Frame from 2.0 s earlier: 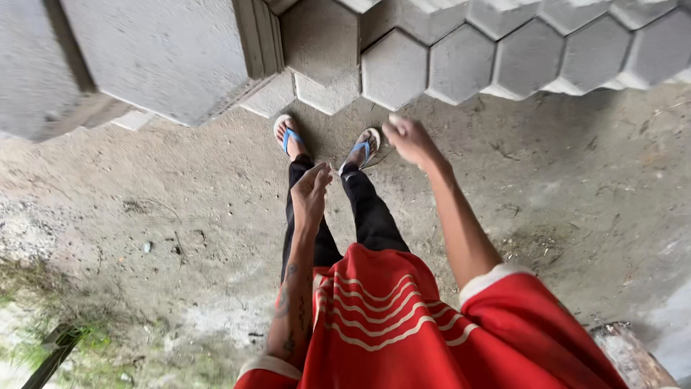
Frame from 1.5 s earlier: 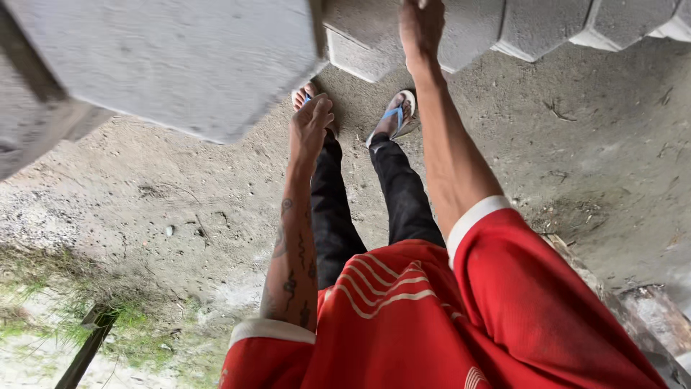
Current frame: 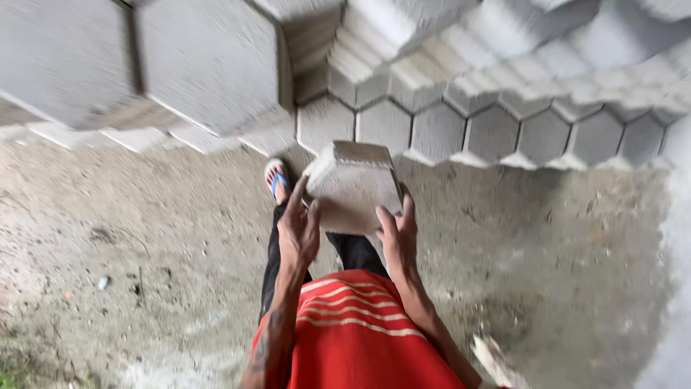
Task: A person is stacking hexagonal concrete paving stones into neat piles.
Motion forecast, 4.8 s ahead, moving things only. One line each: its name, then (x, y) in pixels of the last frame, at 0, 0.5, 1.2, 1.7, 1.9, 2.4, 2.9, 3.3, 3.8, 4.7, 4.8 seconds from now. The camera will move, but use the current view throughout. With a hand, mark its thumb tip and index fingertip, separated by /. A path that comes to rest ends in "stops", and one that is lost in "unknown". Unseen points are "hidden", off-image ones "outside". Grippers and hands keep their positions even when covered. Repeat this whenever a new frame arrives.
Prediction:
light gray hexagonal paving stone: (211, 65) (211, 65) (211, 65) (211, 65) (211, 65) (211, 65) (211, 65) (211, 65) (197, 62) (227, 103) (238, 107)
left hand: (316, 201)/(305, 174) outside unknown

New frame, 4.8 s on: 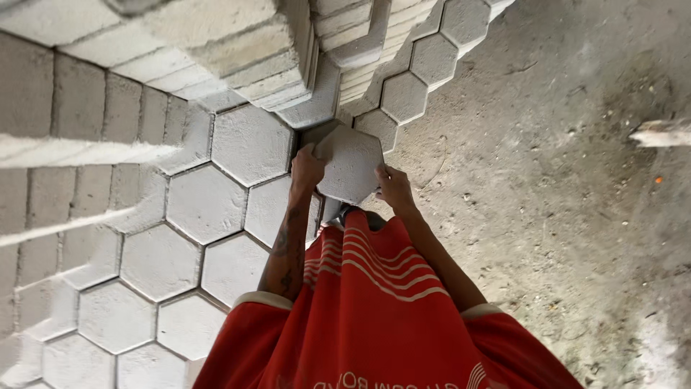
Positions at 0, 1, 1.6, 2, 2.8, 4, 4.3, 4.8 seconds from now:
light gray hexagonal paving stone: (349, 164) (354, 173) (215, 173) (202, 149) (202, 121) hidden hidden hidden
light gray hexagonal paving stone: (315, 134) (315, 134) (315, 134) (315, 134) (315, 134) (315, 134) (315, 134) (331, 161)
left hand: (325, 159)/(314, 145) (321, 172)/(318, 149) (193, 178)/(182, 175) (179, 159)/(175, 159) (180, 153)/(190, 161) (310, 224)/(311, 212) (332, 193)/(331, 185) (348, 203)/(346, 202)
right hand: (375, 167)/(379, 166) (389, 166)/(388, 166) (241, 159)/(267, 148) (235, 137)/(253, 130) (261, 131)/(264, 129) (364, 161)/(362, 157) (367, 130)/(365, 125) (350, 151)/(357, 144)

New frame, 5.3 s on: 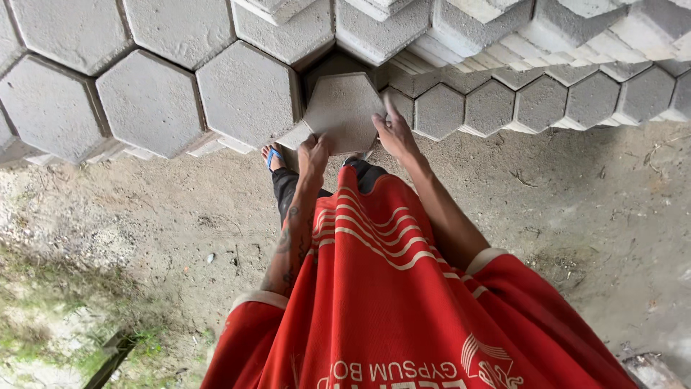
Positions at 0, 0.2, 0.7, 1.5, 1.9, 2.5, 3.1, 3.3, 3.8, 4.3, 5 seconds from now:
light gray hexagonal paving stone: (344, 112) (358, 113) (361, 117) (237, 38) outside outside outside outside stops
light gray hexagonal paving stone: (333, 64) (333, 64) (333, 64) (333, 64) (333, 64) (333, 64) (333, 64) (333, 64) (333, 64) (344, 95) (346, 117)
left hand: (323, 137)/(329, 142) (351, 145)/(352, 150) (338, 135)/(318, 133) (219, 16)/outside (209, 39)/outside outside outside (225, 23)/outside (316, 125)/(323, 113) (308, 176)/(309, 169) (326, 135)/(327, 138)
right hand: (376, 116)/(393, 96) (386, 101)/(388, 80) (380, 102)/(391, 88) (304, 46)/(348, 36) (277, 12)/(328, 17) outside outside (313, 48)/(321, 32) (399, 149)/(397, 147) (380, 91)/(378, 101) (368, 122)/(378, 116)

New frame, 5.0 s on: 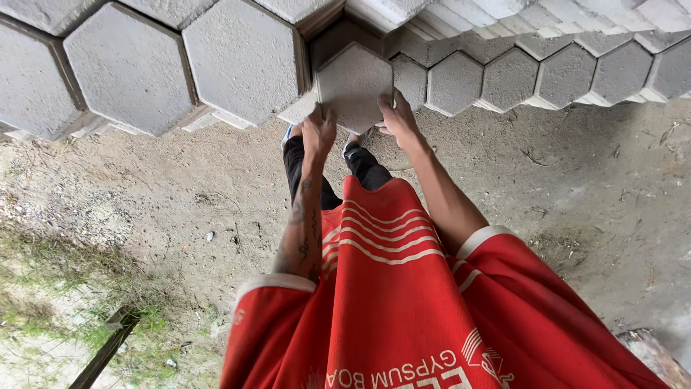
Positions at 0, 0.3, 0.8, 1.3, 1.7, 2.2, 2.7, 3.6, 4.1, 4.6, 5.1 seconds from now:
light gray hexagonal paving stone: (354, 88) (357, 97) (357, 100) (366, 130) outside outside outside outside outside outside outside
left hand: (331, 108)/(332, 112) (341, 124)/(330, 126) (336, 114)/(320, 90) (327, 140)/(312, 113) outside outside outside outside outside outside outside
right hand: (381, 93)/(391, 86) (389, 89)/(395, 77) (385, 92)/(395, 83) (409, 135)/(425, 115) (316, 1)/outside (191, 18)/outside outside outside outside outside outside

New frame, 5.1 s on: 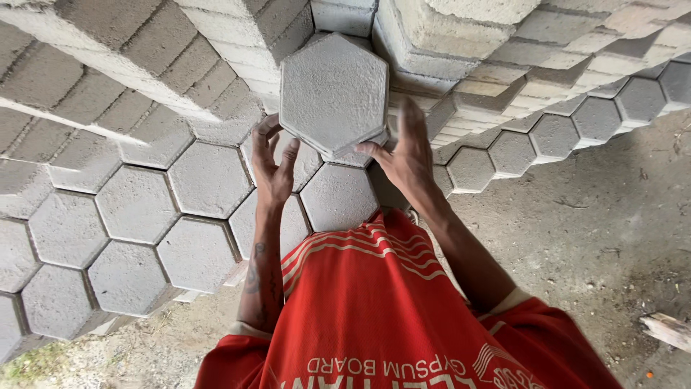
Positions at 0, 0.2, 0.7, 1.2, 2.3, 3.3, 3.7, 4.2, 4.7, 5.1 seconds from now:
light gray hexagonal paving stone: (334, 93) (335, 93) (345, 87) (340, 72) hidden hidden hidden hidden hidden (310, 48)
light gray hexagonal paving stone: (401, 184) (401, 184) (401, 184) (401, 184) (401, 184) (397, 188) (399, 196) (405, 200) (426, 221) (435, 218)
left hand: (297, 140)/(276, 115) (312, 139)/(283, 101) (326, 137)/(289, 103) (323, 113)/(302, 97) (423, 222)/(419, 214) (390, 217)/(392, 218) (390, 214)/(376, 207) (395, 214)/(376, 216) (421, 236)/(395, 229) (417, 247)/(389, 229)
right hand: (356, 146)/(405, 94) (347, 170)/(379, 131) (350, 138)/(385, 99) (346, 120)/(371, 95) (470, 210)/(466, 199) (420, 187)/(418, 200) (422, 189)/(422, 186) (421, 182)/(420, 178) (449, 214)/(448, 202) (487, 227)/(482, 196)

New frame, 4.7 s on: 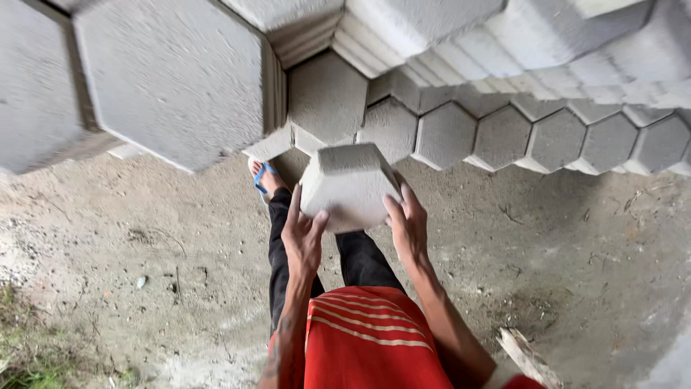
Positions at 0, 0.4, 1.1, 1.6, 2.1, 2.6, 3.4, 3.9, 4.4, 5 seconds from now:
light gray hexagonal paving stone: (349, 189) (346, 211) hidden hidden hidden hidden hidden hidden hidden hidden
left hand: (328, 210)/(295, 181) (261, 279)/(212, 206) unknown
right hand: (386, 197)/(396, 174) (446, 326)/(473, 231) unknown

